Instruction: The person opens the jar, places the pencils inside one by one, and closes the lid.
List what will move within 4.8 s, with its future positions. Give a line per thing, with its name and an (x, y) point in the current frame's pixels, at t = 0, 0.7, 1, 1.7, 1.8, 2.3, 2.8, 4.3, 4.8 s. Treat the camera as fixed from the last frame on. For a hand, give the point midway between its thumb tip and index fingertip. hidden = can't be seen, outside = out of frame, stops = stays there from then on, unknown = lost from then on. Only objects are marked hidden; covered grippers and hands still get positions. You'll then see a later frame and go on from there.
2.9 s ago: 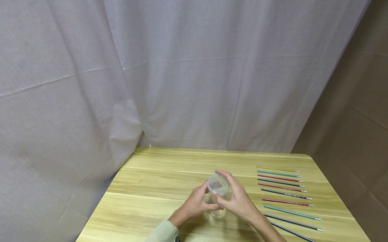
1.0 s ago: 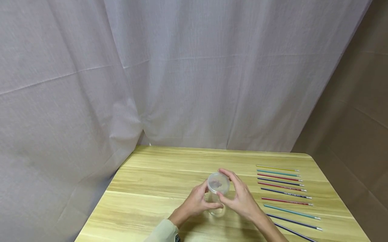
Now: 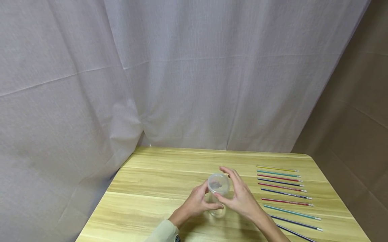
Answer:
clear round plastic lid: (218, 184) (218, 183) (218, 183) (218, 183) (219, 183) (218, 182) (218, 183) (221, 180) (243, 186)
right hand: (223, 180) (224, 180) (223, 181) (223, 181) (223, 181) (224, 181) (223, 180) (227, 175) (246, 183)

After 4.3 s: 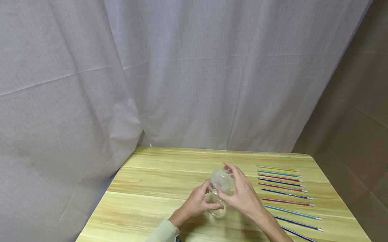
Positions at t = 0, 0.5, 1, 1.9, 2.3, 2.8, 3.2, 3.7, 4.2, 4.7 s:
clear round plastic lid: (222, 180) (243, 186) (243, 215) (242, 230) stops
right hand: (227, 175) (247, 183) (245, 211) (245, 226) (246, 225) (266, 209) (274, 215) (275, 218) stops

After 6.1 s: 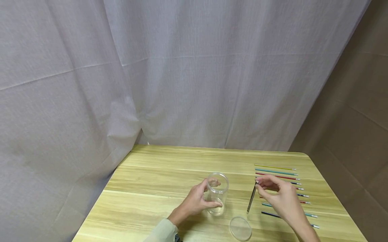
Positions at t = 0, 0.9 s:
dark blue pencil: (252, 198) (258, 173)
right hand: (262, 183) (273, 160)

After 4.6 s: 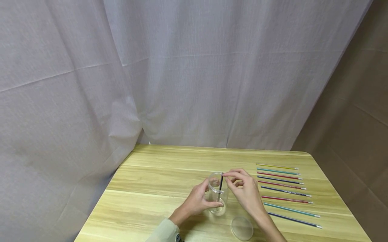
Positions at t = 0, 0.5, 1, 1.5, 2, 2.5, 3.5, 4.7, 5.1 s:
dark blue pencil: (292, 219) (292, 219) (292, 219) (292, 219) (292, 219) (292, 219) (292, 219) (293, 220) (293, 228)
right hand: (230, 177) (229, 174) (229, 173) (228, 176) (228, 176) (231, 175) (264, 197) (272, 212) (269, 211)

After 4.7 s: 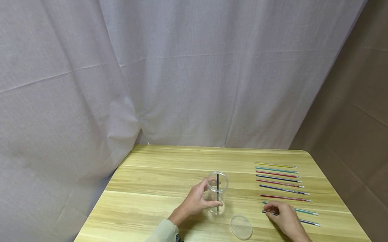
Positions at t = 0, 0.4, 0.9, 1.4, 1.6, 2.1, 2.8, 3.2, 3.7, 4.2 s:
dark blue pencil: (291, 218) (291, 226) (283, 223) (271, 213) (265, 207) (250, 190) (245, 174) (244, 165) (237, 161) (226, 176)
right hand: (271, 211) (268, 210) (263, 206) (260, 193) (260, 189) (259, 177) (259, 161) (260, 152) (254, 148) (239, 161)

